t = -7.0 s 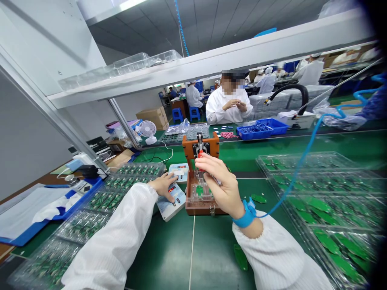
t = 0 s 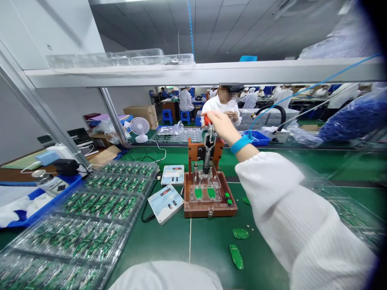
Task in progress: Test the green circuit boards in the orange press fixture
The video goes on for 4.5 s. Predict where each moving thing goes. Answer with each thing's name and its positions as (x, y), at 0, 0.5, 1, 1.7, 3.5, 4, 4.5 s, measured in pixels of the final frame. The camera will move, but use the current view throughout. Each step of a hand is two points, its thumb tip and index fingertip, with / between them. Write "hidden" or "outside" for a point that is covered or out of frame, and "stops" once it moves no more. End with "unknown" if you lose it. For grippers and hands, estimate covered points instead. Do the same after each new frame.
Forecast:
green oval circuit board: (198, 193) (198, 193) (198, 194) (215, 203) hidden hidden hidden
green oval circuit board: (212, 193) (212, 193) (213, 194) (223, 200) hidden hidden hidden
right hand: (207, 109)/(200, 115) (219, 185)/(216, 184) (215, 192)/(213, 187) (219, 200)/(218, 197) (287, 184)/(290, 185) (292, 202)/(297, 204) (261, 242)/(254, 241)

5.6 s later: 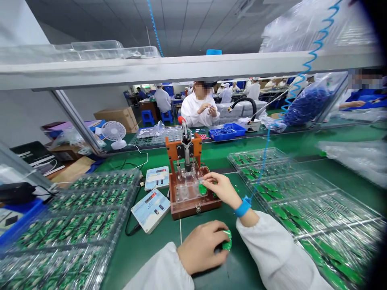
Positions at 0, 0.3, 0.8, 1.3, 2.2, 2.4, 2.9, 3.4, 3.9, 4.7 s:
red press lever handle: (181, 120) (181, 120) (181, 120) (181, 120) (182, 118) (185, 113) (192, 151) (191, 160) (193, 159) (195, 158)
green oval circuit board: (227, 240) (202, 212) (184, 192) stops
left hand: (224, 252)/(230, 245) (200, 219)/(206, 214) (183, 196)/(185, 193) (184, 196)/(186, 194) (215, 222)/(219, 223) (216, 222)/(220, 223) (217, 222)/(220, 222) (217, 221)/(219, 222) (166, 190)/(168, 190) (160, 211)/(159, 181)
right hand: (203, 183)/(202, 182) (196, 185)/(196, 183) (196, 185)/(195, 184) (197, 185)/(196, 185) (180, 106)/(178, 117) (185, 103)/(176, 101) (195, 159)/(187, 150) (197, 170)/(188, 164) (199, 168)/(190, 163) (199, 168)/(190, 164)

